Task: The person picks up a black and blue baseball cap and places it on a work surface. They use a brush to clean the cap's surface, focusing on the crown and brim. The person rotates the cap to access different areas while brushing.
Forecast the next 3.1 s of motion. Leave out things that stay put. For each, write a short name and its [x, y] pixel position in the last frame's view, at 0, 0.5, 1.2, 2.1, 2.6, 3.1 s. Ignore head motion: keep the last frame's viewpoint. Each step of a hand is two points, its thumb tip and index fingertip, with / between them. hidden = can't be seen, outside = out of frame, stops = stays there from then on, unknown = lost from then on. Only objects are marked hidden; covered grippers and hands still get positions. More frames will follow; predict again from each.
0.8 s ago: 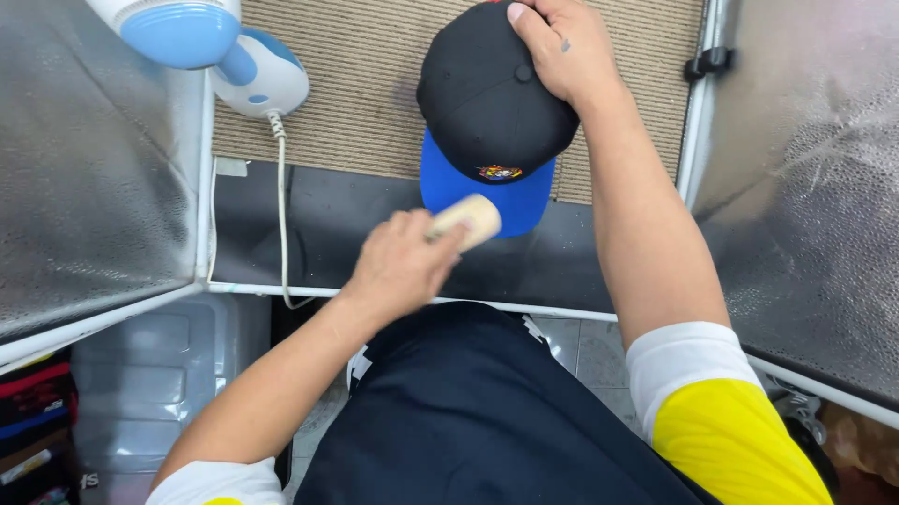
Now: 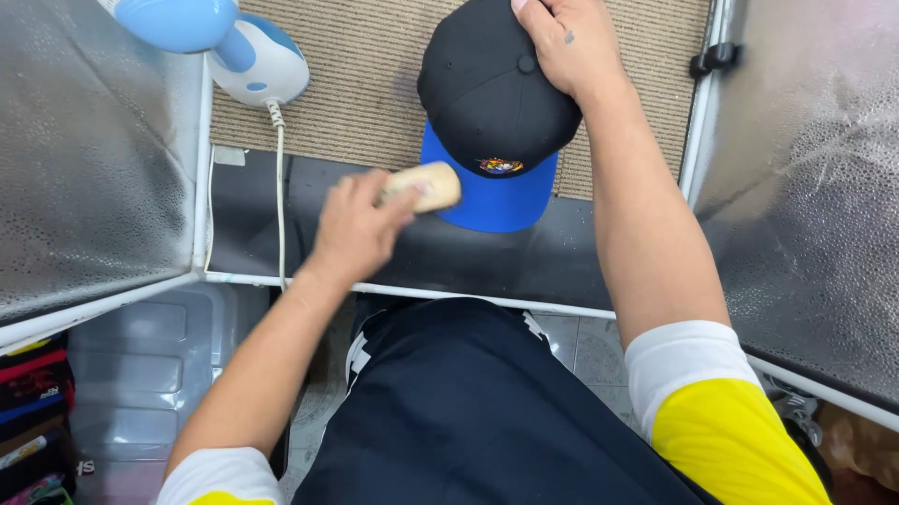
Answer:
wooden cleaning brush: [420, 188] [447, 204] [517, 239] [565, 191] [554, 179] [376, 82]
left hand: [406, 213]/[418, 193] [427, 218]/[434, 211] [475, 233]/[516, 241] [549, 217]/[564, 198] [527, 184]/[552, 195] [383, 107]/[369, 83]
right hand: [525, 1]/[532, 19] [523, 4]/outside outside/[543, 30] outside outside [524, 3]/outside

